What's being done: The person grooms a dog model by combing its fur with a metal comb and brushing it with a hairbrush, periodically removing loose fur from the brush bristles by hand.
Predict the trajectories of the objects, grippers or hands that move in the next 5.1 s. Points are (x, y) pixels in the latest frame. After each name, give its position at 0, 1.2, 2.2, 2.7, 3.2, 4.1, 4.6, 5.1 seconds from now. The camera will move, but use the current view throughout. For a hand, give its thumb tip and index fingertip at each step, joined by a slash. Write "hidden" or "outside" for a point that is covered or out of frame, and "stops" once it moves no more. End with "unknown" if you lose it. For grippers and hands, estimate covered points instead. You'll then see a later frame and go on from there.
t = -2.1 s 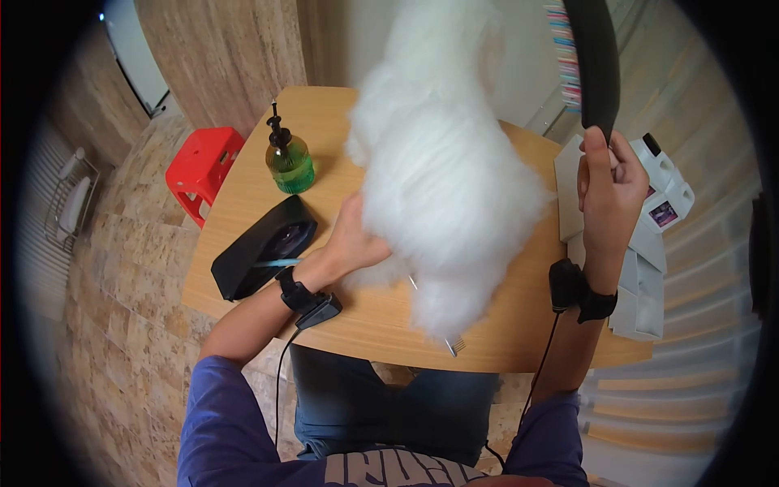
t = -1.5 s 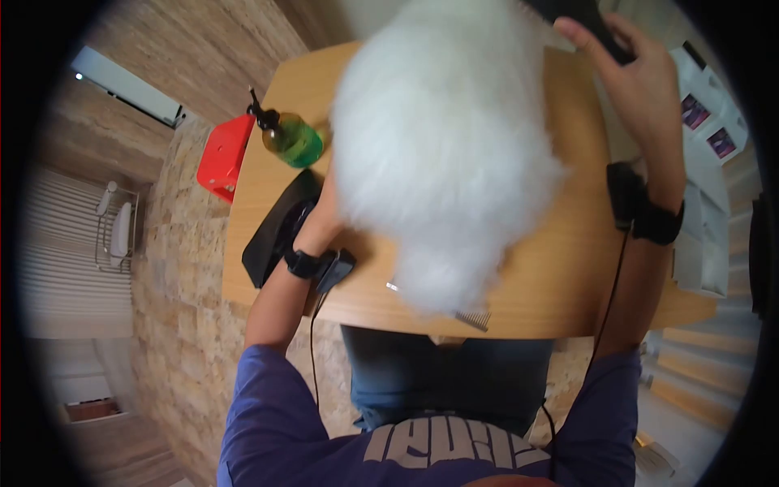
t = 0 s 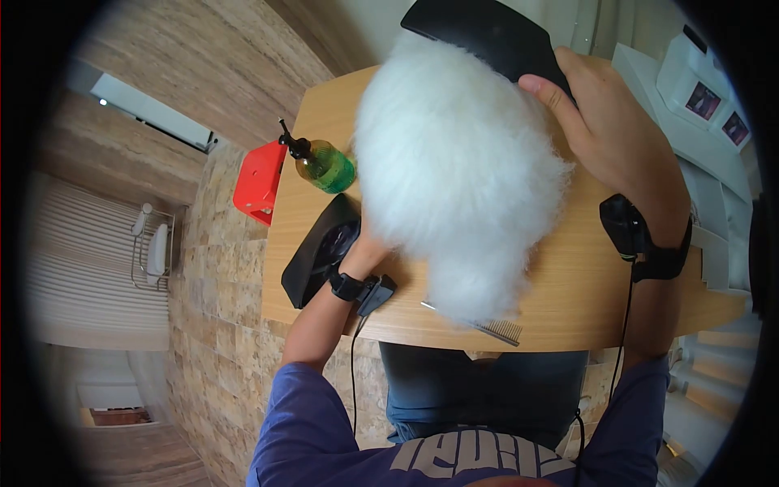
black paddle hairbrush: (502, 43) (455, 150) (456, 191) (414, 309) (481, 30) (491, 17) (531, 5) (510, 28)
right hand: (529, 81)/(566, 86) (515, 227)/(562, 175) (511, 279)/(565, 227) (484, 358)/(525, 299) (580, 58)/(579, 167) (575, 44)/(573, 143) (558, 42)/(591, 56) (547, 69)/(576, 52)

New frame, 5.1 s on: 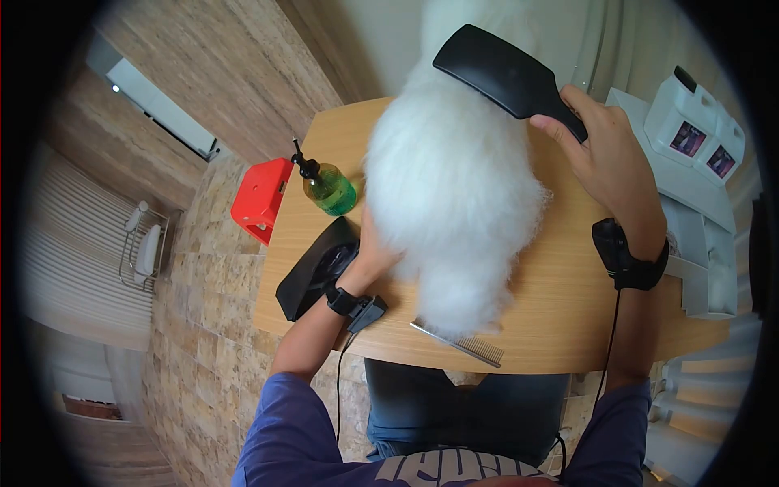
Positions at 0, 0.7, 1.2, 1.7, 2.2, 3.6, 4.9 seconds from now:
black paddle hairbrush: (511, 80) (482, 119) (448, 205) (446, 148) (525, 56) (416, 326) (445, 299)
fluffy white dog model: (456, 164) (458, 148) (458, 137) (458, 189) (456, 161) (459, 162) (454, 166)
right hand: (538, 119)/(566, 102) (530, 170)/(559, 131) (517, 244)/(540, 185) (517, 198)/(546, 163) (551, 94)/(578, 112) (502, 355)/(515, 301) (513, 319)/(511, 261)

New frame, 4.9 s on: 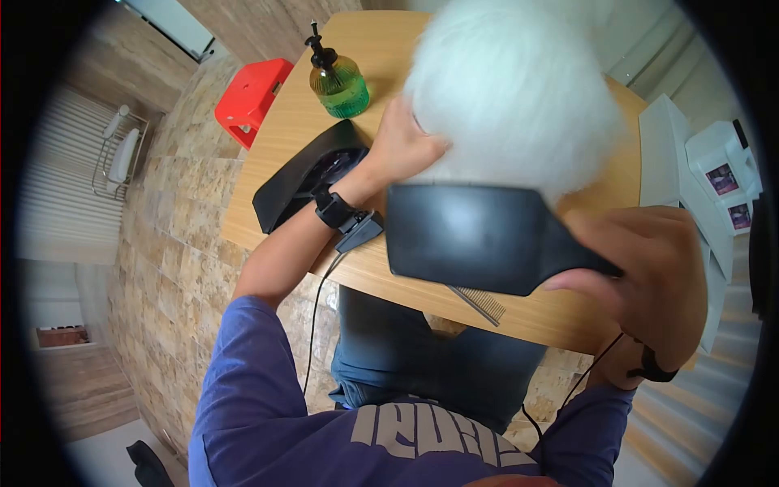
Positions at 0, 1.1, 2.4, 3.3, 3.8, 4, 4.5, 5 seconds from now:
black paddle hairbrush: (489, 240) (591, 272) (605, 271) (605, 271) (617, 260) (615, 260) (669, 46) (597, 35)
metal grooming comb: (469, 298) (469, 298) (469, 298) (578, 249) (585, 230) stops
fluffy white dog model: (511, 91) (522, 133) (529, 168) (526, 171) (521, 130) (520, 107) (518, 61) (530, 65)
left hand: (444, 131)/(451, 89) (469, 147)/(471, 100) (465, 139)/(457, 86) (461, 136)/(453, 78) (464, 143)/(462, 99) (467, 138)/(464, 95) (457, 130)/(463, 84) (467, 126)/(478, 94)
right hand: (565, 285)/(580, 218) (602, 312)/(624, 286) (499, 337)/(503, 318) (570, 288)/(575, 275) (626, 293)/(638, 284) (621, 304)/(628, 295) (667, 99)/(663, 115) (623, 109)/(649, 126)

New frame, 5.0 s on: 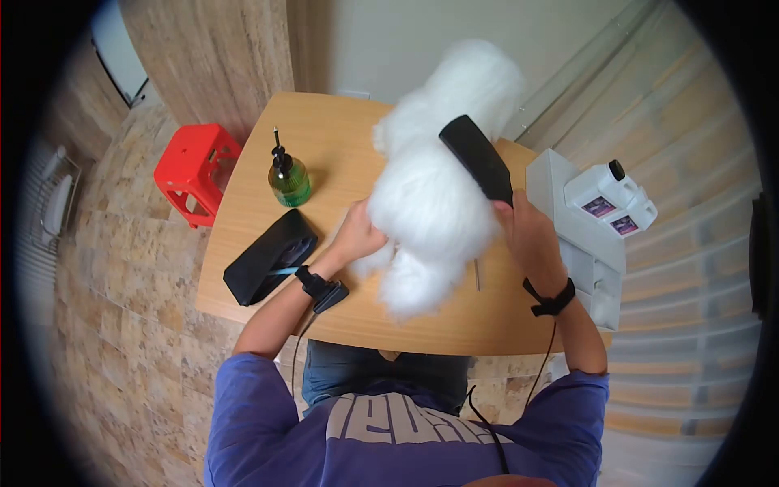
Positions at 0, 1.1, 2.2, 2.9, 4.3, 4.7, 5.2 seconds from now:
black paddle hairbrush: (482, 164) (492, 168) (482, 166) (444, 279) (448, 302) (469, 342) (487, 289)
fluffy white dog model: (436, 177) (438, 179) (431, 176) (448, 161) (445, 176) (452, 201) (443, 195)
left hand: (393, 224)/(400, 200) (395, 219)/(406, 194) (393, 211)/(406, 190) (395, 212)/(406, 195) (407, 210)/(411, 195) (416, 217)/(420, 201) (413, 213)/(413, 196)
right hand: (495, 206)/(514, 211) (492, 208)/(510, 215) (472, 209)/(495, 220) (447, 322)/(462, 319) (472, 342)/(475, 337) (486, 374)/(493, 366) (497, 319)/(506, 315)

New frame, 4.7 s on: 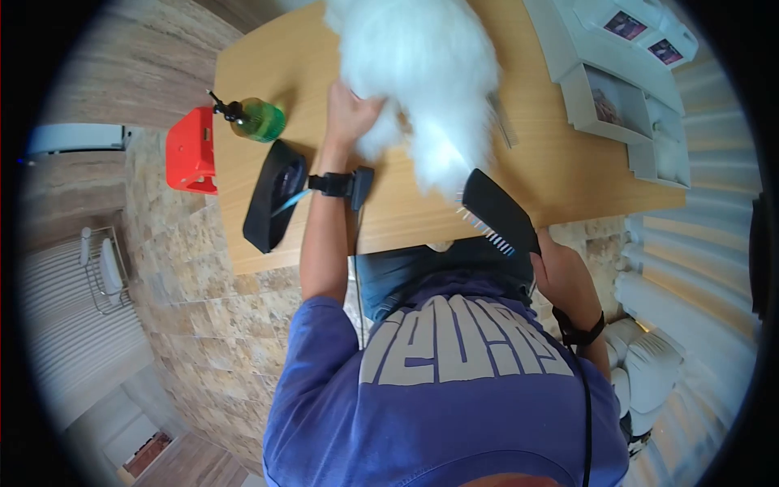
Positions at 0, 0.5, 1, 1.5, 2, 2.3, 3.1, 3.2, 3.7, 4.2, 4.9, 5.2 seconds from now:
black paddle hairbrush: (503, 219) (496, 145) (468, 140) (519, 154) (458, 116) (495, 182) (442, 111) (459, 117) (493, 158) (471, 115) (454, 133) (464, 200)
fluffy white dog model: (420, 55) (409, 53) (408, 59) (406, 67) (391, 61) (395, 60) (393, 55) (398, 56) (415, 63) (397, 53) (392, 45) (393, 44)
left hand: (384, 90)/(382, 71) (382, 87)/(375, 70) (375, 85)/(363, 65) (363, 82)/(333, 49) (363, 79)/(333, 49) (360, 78)/(328, 48) (359, 77)/(330, 50) (366, 79)/(344, 51) (375, 85)/(358, 52) (367, 77)/(341, 49) (369, 79)/(352, 52) (368, 77)/(351, 53)
right hand: (536, 256)/(543, 245) (526, 185)/(539, 176) (485, 176)/(501, 165) (539, 189)/(540, 194) (474, 149)/(480, 157) (513, 205)/(517, 215) (465, 142)/(486, 147) (480, 153)/(501, 156) (510, 191)/(518, 197) (495, 155)/(507, 164) (470, 170)/(493, 180) (494, 224)/(507, 235)

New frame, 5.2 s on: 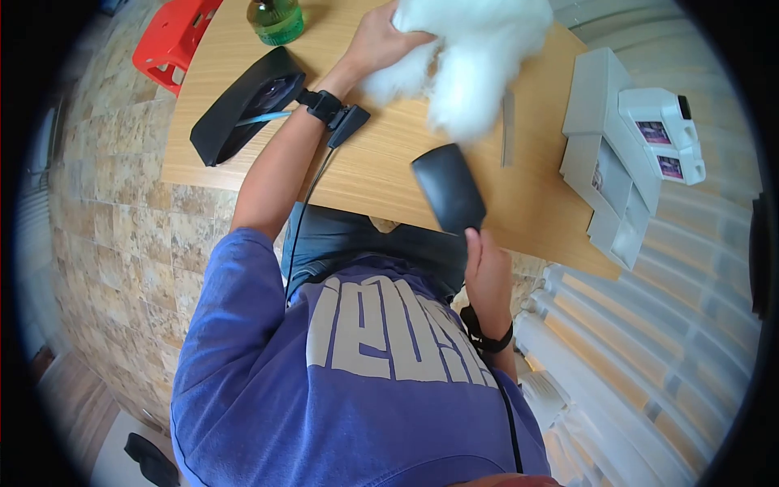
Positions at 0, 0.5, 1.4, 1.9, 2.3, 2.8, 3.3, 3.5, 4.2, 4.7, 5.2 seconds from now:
black paddle hairbrush: (453, 195) (547, 173) (570, 172) (568, 176) (568, 172) (568, 168) (570, 170) (565, 164) (546, 169) (536, 156) (565, 170)
fluffy white dog model: (475, 24) (471, 14) (463, 7) (460, 15) (464, 22) (493, 35) (456, 13) (445, 14) (446, 18) (450, 20) (476, 33)
left hand: (431, 36)/(426, 6) (432, 37)/(426, 15) (424, 41)/(420, 22) (406, 72)/(410, 52) (393, 92)/(395, 41) (421, 86)/(416, 63) (396, 81)/(393, 62) (388, 86)/(389, 69) (399, 86)/(385, 64) (406, 88)/(379, 47) (408, 87)/(398, 57)
right hand: (474, 230)/(479, 244) (546, 212)/(529, 245) (558, 207)/(549, 236) (563, 213)/(548, 235) unknown

